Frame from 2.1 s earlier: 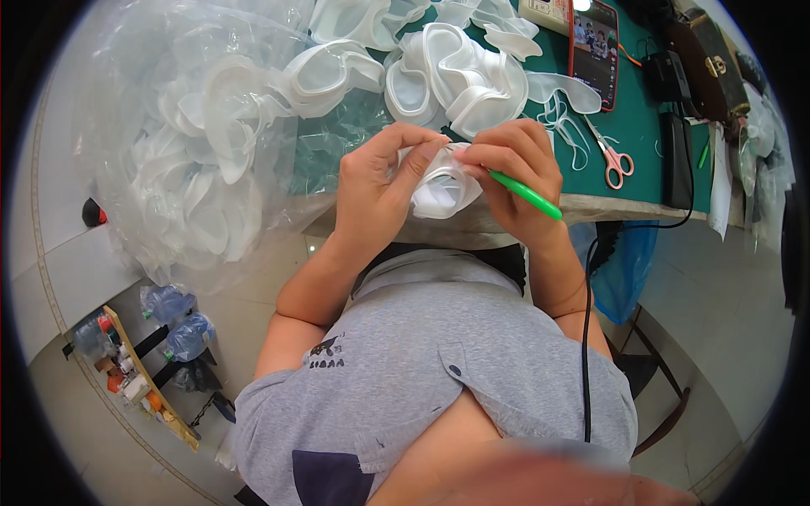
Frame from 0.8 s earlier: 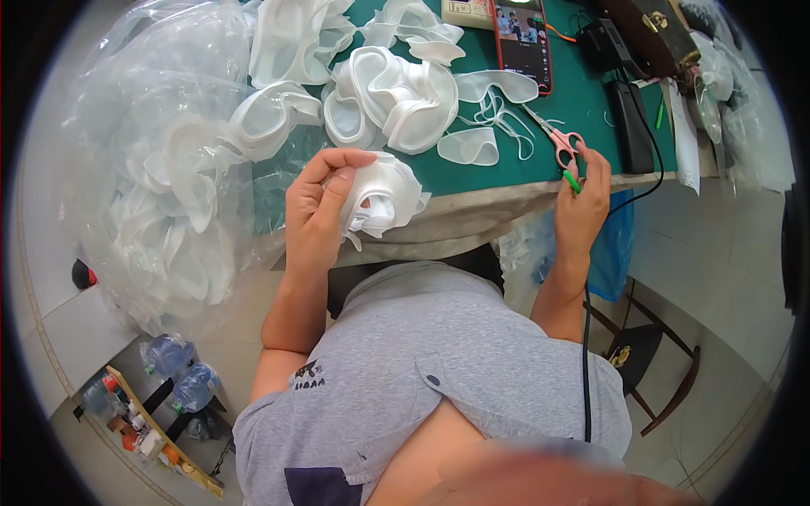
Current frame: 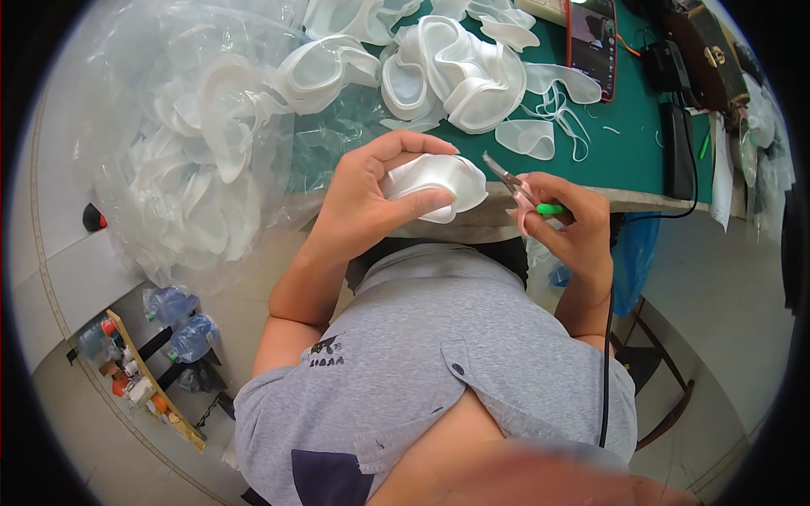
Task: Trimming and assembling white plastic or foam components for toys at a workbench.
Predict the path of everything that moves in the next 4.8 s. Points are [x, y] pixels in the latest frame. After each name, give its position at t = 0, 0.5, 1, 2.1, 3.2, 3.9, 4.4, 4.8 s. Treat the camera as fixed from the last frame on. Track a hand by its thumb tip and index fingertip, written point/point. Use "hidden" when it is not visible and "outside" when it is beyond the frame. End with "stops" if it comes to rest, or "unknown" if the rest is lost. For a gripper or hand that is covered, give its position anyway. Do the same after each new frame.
white molded goggle frame: [439, 185] [442, 191] [443, 194] [453, 168] [445, 149] [443, 154] [449, 153] [449, 148]
green-handled pick tool: [548, 209] [540, 206] [539, 207] [528, 144] [597, 168] [600, 172] [577, 176] [537, 207]
pink-handled scissors: [516, 190] [508, 194] [510, 197] [581, 152] [575, 153] [591, 170] [566, 169] [528, 200]
left hand: [453, 199]/[447, 152] [451, 204]/[451, 165] [450, 209]/[455, 170] [408, 156]/[410, 137] [468, 180]/[475, 149] [449, 167]/[460, 137] [459, 167]/[468, 139] [456, 157]/[465, 131]
right hand: [529, 207]/[527, 177] [526, 212]/[520, 183] [525, 214]/[519, 185] [486, 157]/[490, 145] [574, 163]/[593, 162] [581, 175]/[595, 168] [567, 182]/[551, 162] [512, 226]/[506, 182]

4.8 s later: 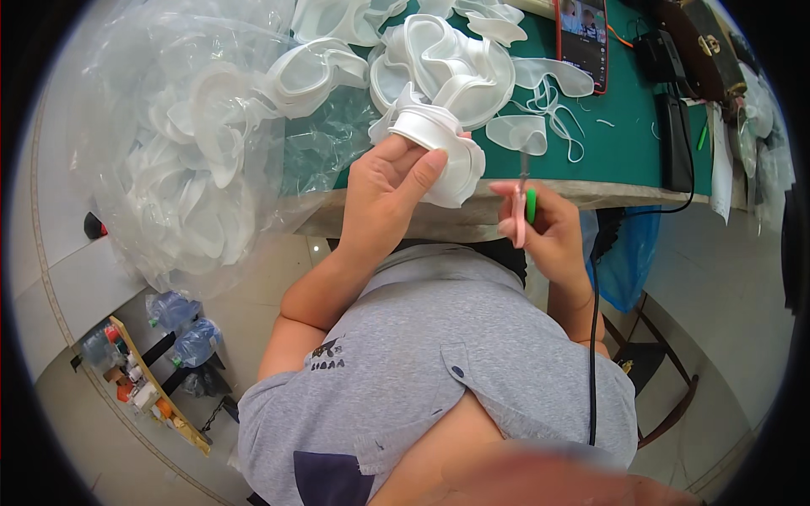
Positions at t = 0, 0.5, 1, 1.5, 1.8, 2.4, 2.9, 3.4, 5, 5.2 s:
white molded goggle frame: [437, 147] [440, 146] [440, 149] [442, 149] [442, 149] [443, 152] [446, 150] [452, 151] [454, 164] [452, 188]
green-handled pick tool: [530, 204] [521, 218] [518, 215] [520, 219] [521, 220] [526, 224] [517, 221] [516, 219] [548, 118] [547, 130]
pink-handled scissors: [520, 196] [497, 198] [495, 196] [498, 201] [500, 203] [502, 215] [494, 203] [493, 198] [539, 113] [541, 122]
white scrap trim with holes: hidden hidden hidden hidden hidden hidden hidden hidden [422, 127] [444, 127]
left hand: [443, 155]/[453, 129] [452, 155]/[457, 132] [455, 165]/[456, 149] [456, 175]/[452, 160] [456, 175]/[453, 159] [453, 170]/[451, 147] [459, 165]/[457, 138] [465, 171]/[460, 142] [433, 215]/[447, 167] [428, 218]/[454, 215]
right hand: [505, 223]/[498, 179] [501, 219]/[499, 195] [497, 213]/[496, 188] [502, 223]/[500, 194] [502, 224]/[500, 195] [495, 245]/[490, 217] [487, 228]/[486, 197] [486, 223]/[490, 191] [484, 131]/[506, 115] [499, 134]/[518, 121]

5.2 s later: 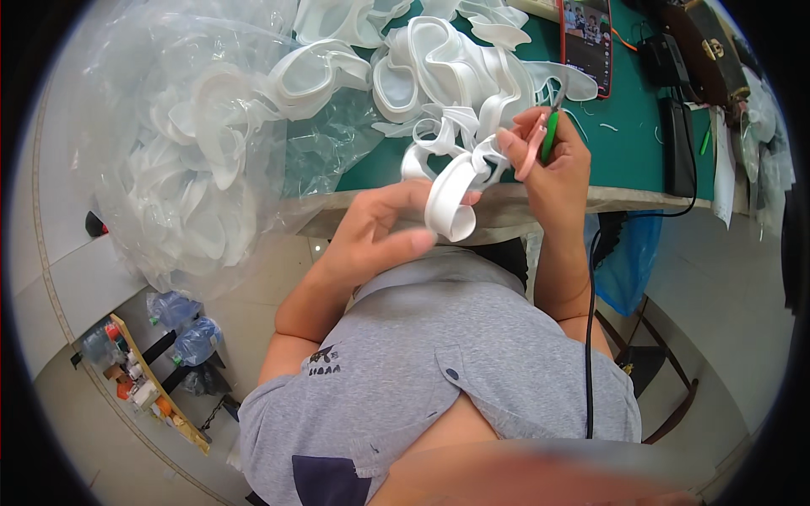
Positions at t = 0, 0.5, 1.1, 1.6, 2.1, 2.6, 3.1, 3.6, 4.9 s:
white molded goggle frame: [453, 192] [475, 177] [457, 148] [471, 223] [463, 208] [451, 175] [431, 197] [458, 175] [466, 160]
green-handled pick tool: [549, 134] [556, 163] [562, 162] [607, 154] [533, 170] [516, 172] [586, 121] [517, 146] [518, 165]
pink-handled scissors: [543, 126] [554, 167] [555, 171] [596, 156] [542, 174] [517, 183] [586, 130] [532, 150] [529, 163]
white scrap trim with holes: [445, 132] [459, 136] [485, 129] [453, 136] [454, 134] [454, 134] [483, 151] [485, 130] [500, 135]
left hand: [429, 223]/[455, 219] [467, 196]/[476, 176] [445, 195]/[455, 165] [424, 250]/[442, 247] [425, 213]/[449, 210] [444, 210]/[441, 197] [394, 250]/[405, 239] [451, 239]/[443, 233] [464, 182]/[463, 168]
right hand: [501, 138]/[520, 125] [492, 192]/[516, 166] [495, 161]/[524, 149] [558, 127]/[579, 128] [490, 204]/[499, 179] [454, 195]/[473, 171] [533, 108]/[547, 104] [488, 152]/[483, 143] [489, 160]/[492, 157]

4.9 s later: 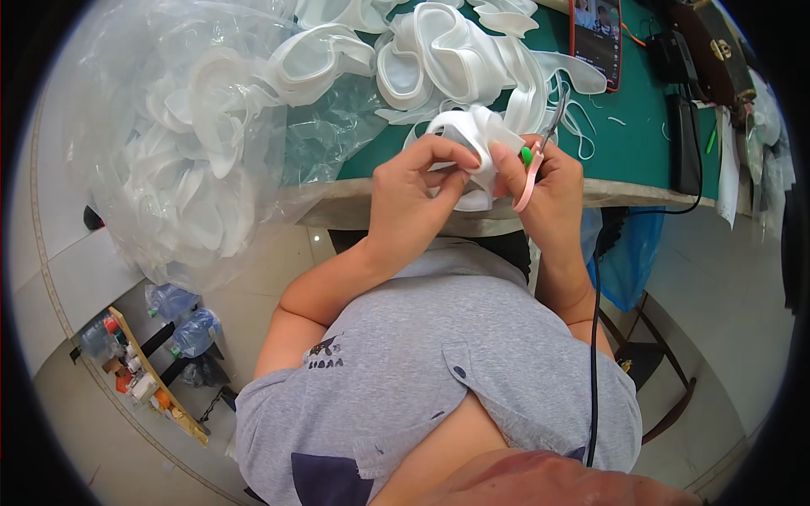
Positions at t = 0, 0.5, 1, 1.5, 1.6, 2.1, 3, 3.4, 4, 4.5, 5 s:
white molded goggle frame: [473, 149] [476, 144] [461, 130] [465, 129] [468, 125] [460, 119] [468, 124] stops
green-handled pick tool: [526, 156] [553, 149] [558, 195] [534, 207] [524, 213] [534, 210] [534, 209] [535, 209] [533, 209] [528, 209] [525, 206]
pink-handled scissors: [538, 154] [566, 157] [567, 182] [521, 224] [513, 224] [510, 187] [512, 189] [513, 190] [512, 189] [506, 186] [504, 182]
white scrap trim with holes: [509, 124] [516, 112] stops
left hand: [471, 172]/[471, 157] [467, 148]/[481, 147] [450, 126]/[464, 119] [469, 143]/[462, 116] [466, 142]/[462, 117] [463, 137]/[456, 118] [463, 135]/[458, 121] [462, 134]/[458, 122] [461, 135]/[460, 121] [464, 138]/[460, 123] [468, 141]/[461, 125]
right hand: [497, 149]/[500, 147] [515, 148]/[537, 120] [531, 193]/[548, 153] [505, 230]/[510, 172] [508, 233]/[506, 172] [516, 204]/[513, 171] [516, 203]/[512, 176] [521, 203]/[514, 173] [519, 199]/[512, 171] [511, 202]/[507, 173] [501, 195]/[503, 172]

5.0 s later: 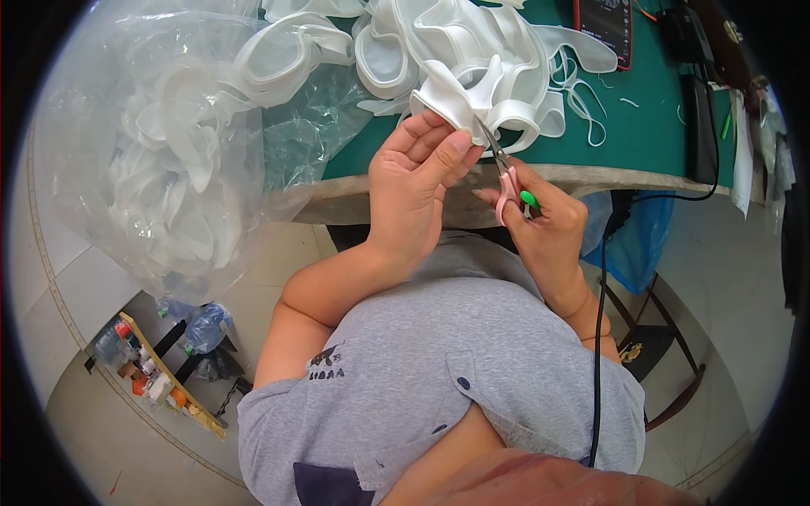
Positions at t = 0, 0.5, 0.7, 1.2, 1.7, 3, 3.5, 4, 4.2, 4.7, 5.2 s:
white molded goggle frame: [461, 111] [458, 114] [463, 115] [452, 126] [470, 111] [469, 108] [468, 120] [467, 124] [461, 121] [459, 155] [429, 146]
green-handled pick tool: [529, 200] [552, 212] [588, 157] [531, 99] [608, 159] [536, 191] [540, 197] [541, 197] [563, 211] [591, 61] [617, 112]
pink-handled scissors: [505, 173] [526, 200] [563, 148] [494, 88] [585, 137] [508, 165] [512, 172] [514, 173] [538, 196] [587, 48] [612, 95]
left hand: [460, 132]/[453, 113] [460, 134]/[444, 108] [468, 139]/[447, 106] [447, 157]/[439, 113] [440, 119]/[460, 113] [454, 120]/[459, 122] [462, 143]/[458, 132] [465, 156]/[459, 143] [454, 144]/[447, 128] [449, 176]/[442, 161] [390, 175]/[391, 161]
right hand: [501, 188]/[503, 162] [527, 203]/[520, 181] [526, 152]/[543, 114] [488, 92]/[490, 60] [556, 133]/[565, 98] [512, 186]/[502, 156] [518, 193]/[507, 162] [516, 195]/[510, 179] [522, 200]/[528, 180] [521, 54]/[542, 36] [570, 87]/[603, 72]

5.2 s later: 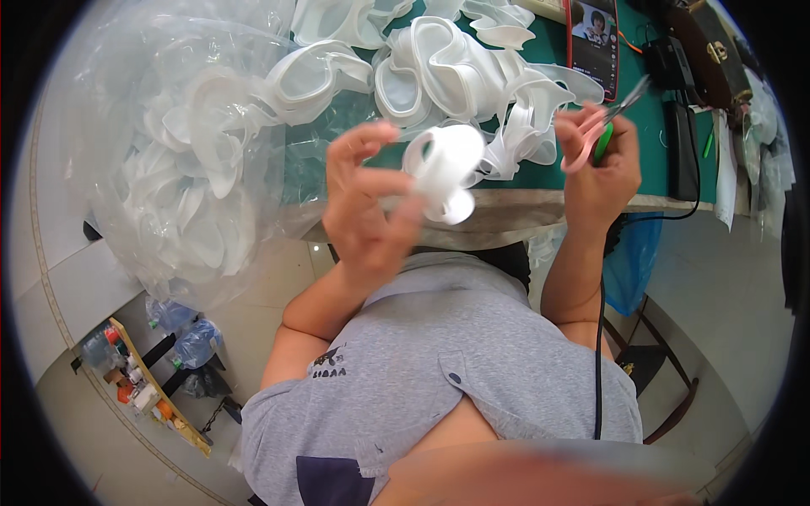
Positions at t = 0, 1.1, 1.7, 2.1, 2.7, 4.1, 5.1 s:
white molded goggle frame: [443, 171] [481, 244] [540, 232] hidden hidden hidden hidden
green-handled pick tool: [602, 142] [643, 193] [565, 239] [576, 258] [585, 161] [331, 23] [571, 156]
pink-handled scissors: [599, 126] [630, 147] [632, 156] stops
white scrap trim with holes: [516, 139] [516, 139] [516, 139] [516, 139] [483, 143] [329, 146] [324, 152]
white untrimmed goggle molding: [348, 20] [348, 20] [348, 20] [348, 20] [348, 20] outside [397, 101]
left hand: [409, 194]/[410, 182] [412, 188]/[491, 165] [485, 243]/[487, 221] [469, 242]/[467, 230] [433, 160]/[432, 142] [397, 163]/[421, 162] [407, 177]/[406, 108]
right hand: [563, 121]/[591, 107] [614, 164]/[622, 154] [561, 241]/[560, 231] [571, 259]/[580, 251] [558, 149]/[572, 128] [345, 33]/[326, 18] [624, 118]/[535, 119]

